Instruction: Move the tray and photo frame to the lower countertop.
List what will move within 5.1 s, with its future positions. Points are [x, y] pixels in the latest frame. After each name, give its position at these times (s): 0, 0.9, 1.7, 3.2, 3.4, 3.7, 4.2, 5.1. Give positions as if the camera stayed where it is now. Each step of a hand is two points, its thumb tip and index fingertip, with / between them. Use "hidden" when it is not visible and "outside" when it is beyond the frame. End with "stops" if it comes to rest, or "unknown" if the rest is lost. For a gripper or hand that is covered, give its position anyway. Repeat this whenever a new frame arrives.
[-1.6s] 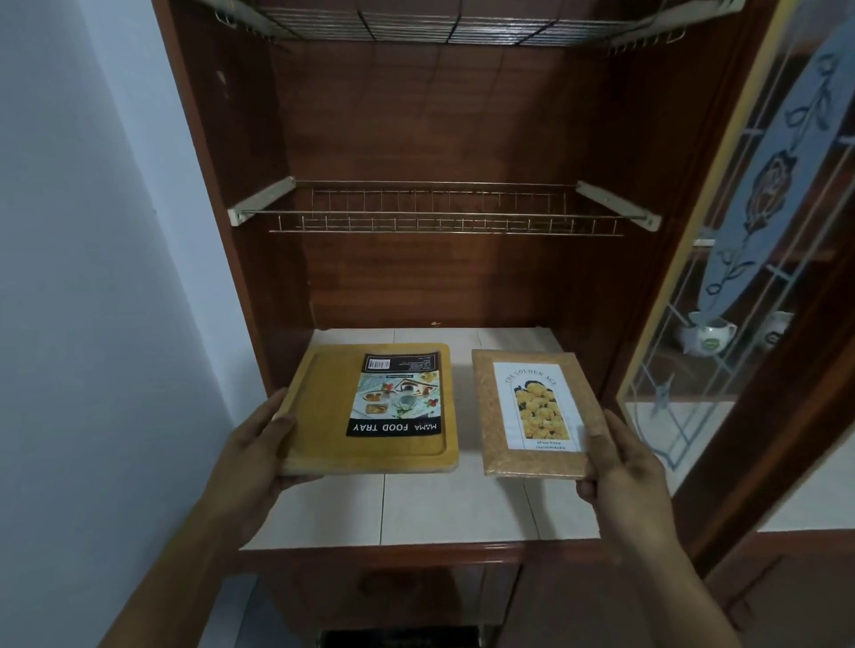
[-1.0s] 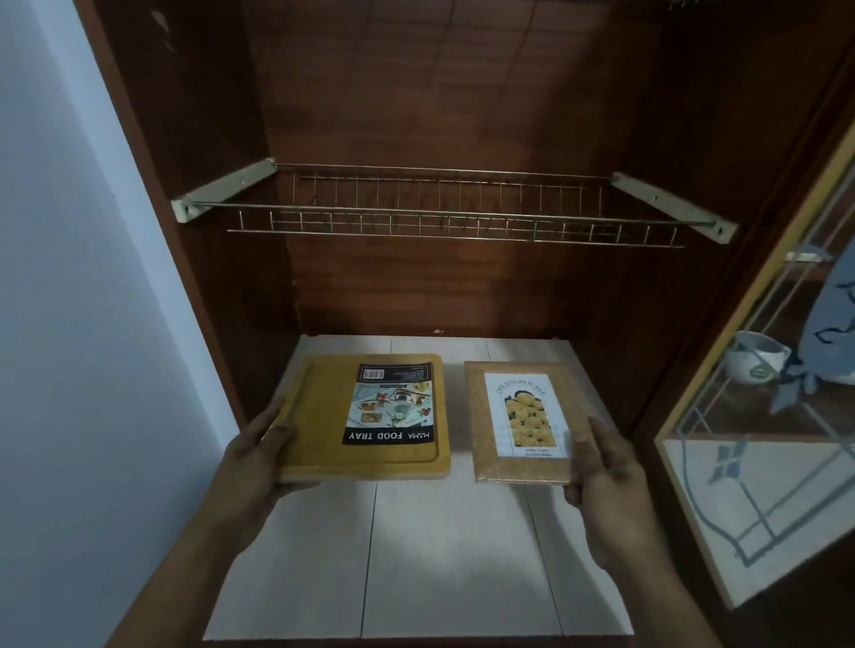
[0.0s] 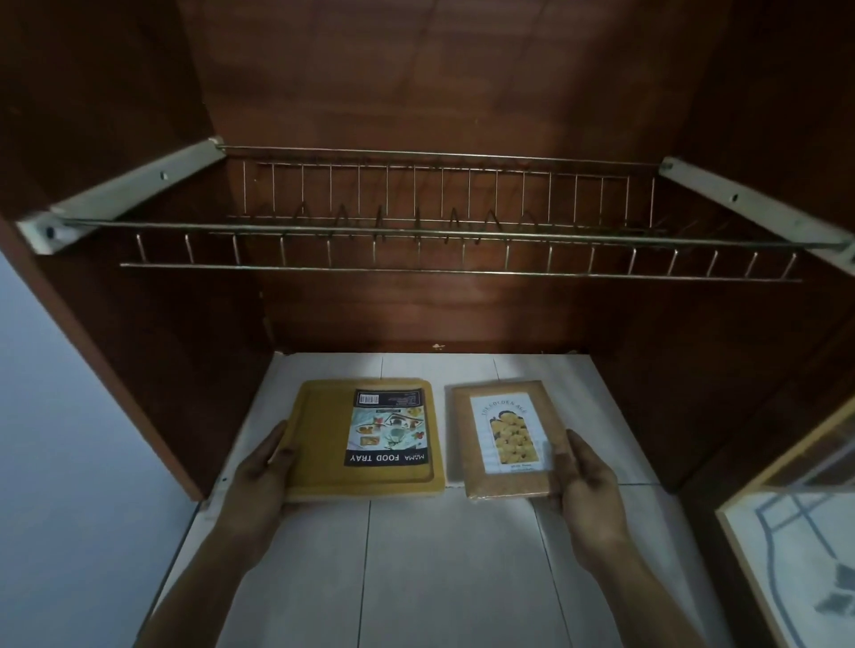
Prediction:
left hand: [289, 442]/[289, 417] [290, 428]/[289, 402] [303, 438]/[300, 430] [291, 454]/[289, 436] [292, 446]/[289, 439] [343, 451]/[328, 430] [399, 485]/[390, 421] outside/[392, 560]
right hand: [554, 440]/[542, 431] [540, 435]/[536, 425] [530, 443]/[539, 452] [532, 445]/[538, 460] [524, 447]/[540, 441] [498, 450]/[529, 407] [459, 478]/[493, 407] outside/[498, 573]

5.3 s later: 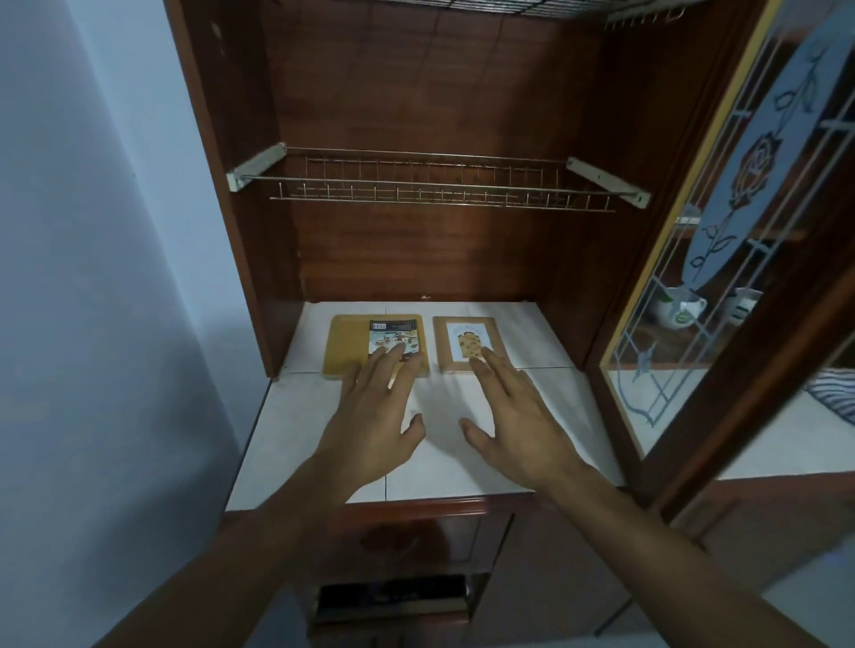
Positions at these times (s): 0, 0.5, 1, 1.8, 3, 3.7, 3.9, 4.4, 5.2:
left hand: [427, 411]/[420, 347] [487, 465]/[478, 389] [582, 528]/[582, 436] outside outside outside outside/[852, 265] [789, 281]/[776, 233] [702, 224]/[693, 183]
right hand: [457, 417]/[471, 354] [532, 451]/[535, 378] [658, 523]/[662, 427] outside outside outside outside [828, 276]/[825, 219] [724, 228]/[722, 185]

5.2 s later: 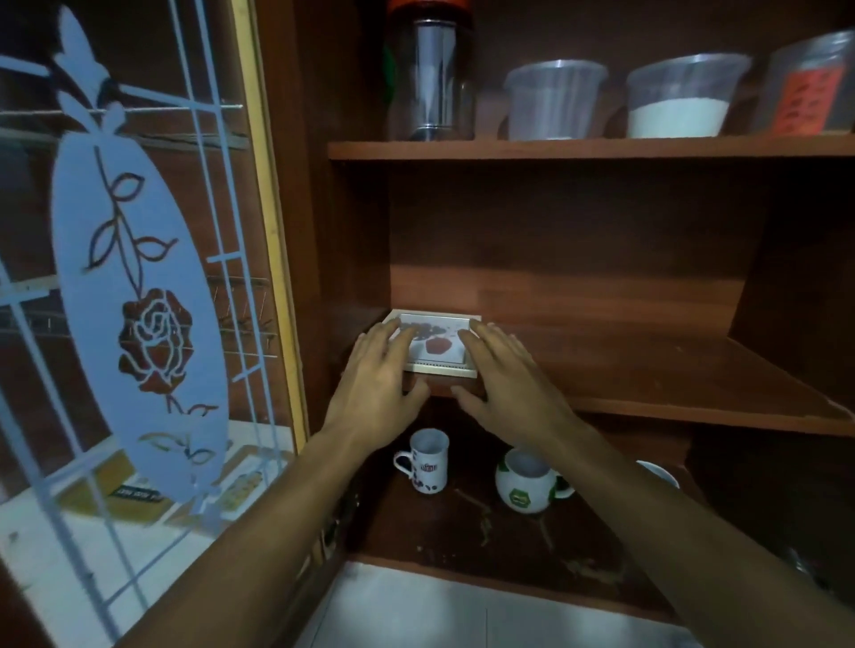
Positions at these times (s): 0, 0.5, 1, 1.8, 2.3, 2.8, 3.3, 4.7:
cream photo frame with leaf and red vase picture: [430, 342] [432, 340] [433, 341] [434, 358] [434, 358] [436, 351] [435, 346] [449, 335]
left hand: [423, 379]/[410, 323] [425, 339]/[407, 297] [418, 343]/[403, 311] [402, 350]/[387, 350] [406, 354]/[391, 350] [404, 348]/[395, 338] [402, 345]/[397, 333] [395, 335]/[395, 325]
right hand: [453, 387]/[460, 327] [436, 346]/[454, 315] [436, 351]/[452, 340] [444, 377]/[474, 366] [445, 358]/[450, 352] [452, 351]/[455, 360] [461, 341]/[463, 350] [498, 342]/[480, 335]

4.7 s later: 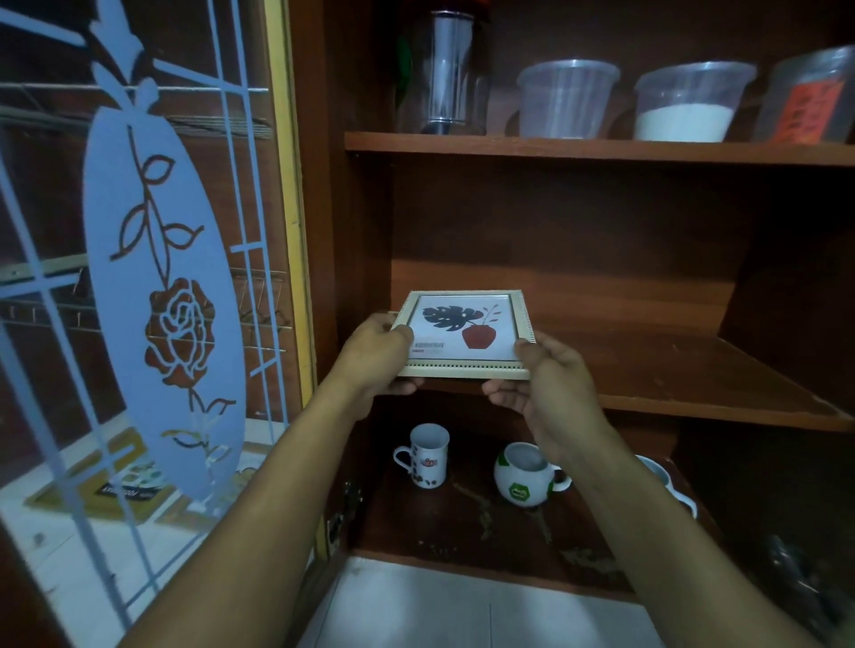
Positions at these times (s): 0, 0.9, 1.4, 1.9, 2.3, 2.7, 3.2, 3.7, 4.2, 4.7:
cream photo frame with leaf and red vase picture: [462, 331] [510, 376] [514, 452] [488, 556] outside outside hidden hidden hidden hidden
left hand: [408, 330]/[406, 320] [436, 373]/[447, 352] [430, 444]/[443, 412] [383, 537]/[406, 493] outside/[412, 606] outside unknown
right hand: [515, 339]/[497, 331] [583, 394]/[563, 378] [609, 476]/[585, 459] [611, 612]/[588, 565] outside outside unknown

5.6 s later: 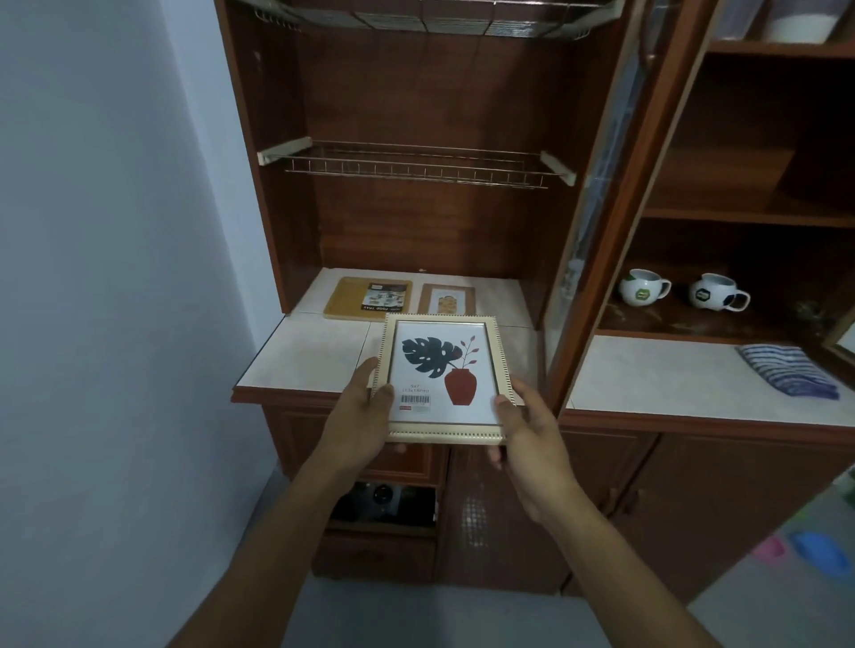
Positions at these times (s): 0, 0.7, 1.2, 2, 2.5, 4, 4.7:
cream photo frame with leaf and red vase picture: [444, 375] [401, 353] [409, 352] [412, 349] [413, 356] stops
left hand: [391, 383]/[389, 357] [361, 357]/[358, 337] [374, 353]/[368, 340] [380, 350]/[375, 340] [388, 356]/[376, 341] [386, 361]/[377, 353] [392, 358]/[384, 337]
right hand: [495, 396]/[495, 374] [439, 372]/[442, 359] [440, 359]/[443, 354] [440, 353]/[439, 353] [441, 362]/[443, 361] [445, 373]/[458, 367] [435, 362]/[456, 341]

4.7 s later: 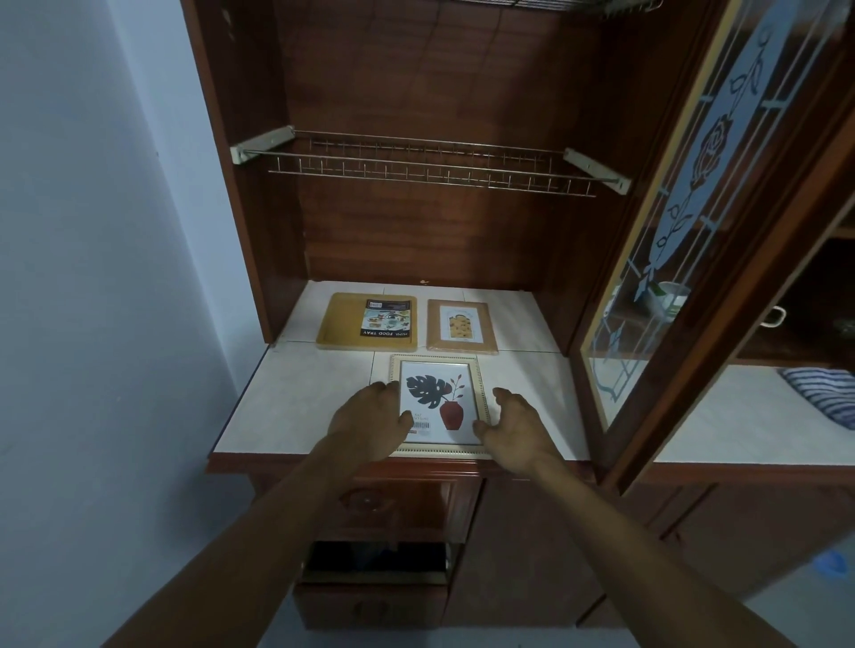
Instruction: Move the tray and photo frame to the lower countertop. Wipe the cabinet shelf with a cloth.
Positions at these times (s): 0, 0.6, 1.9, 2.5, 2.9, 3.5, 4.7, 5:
left hand: [416, 412]/[402, 382] [449, 420]/[442, 361] [691, 546]/[688, 441] outside outside outside [798, 333]/[791, 296] [776, 330]/[764, 296]
right hand: [473, 418]/[493, 387] [482, 423]/[509, 350] [767, 583]/[782, 463] outside outside outside [844, 340]/[838, 296] [814, 340]/[809, 304]

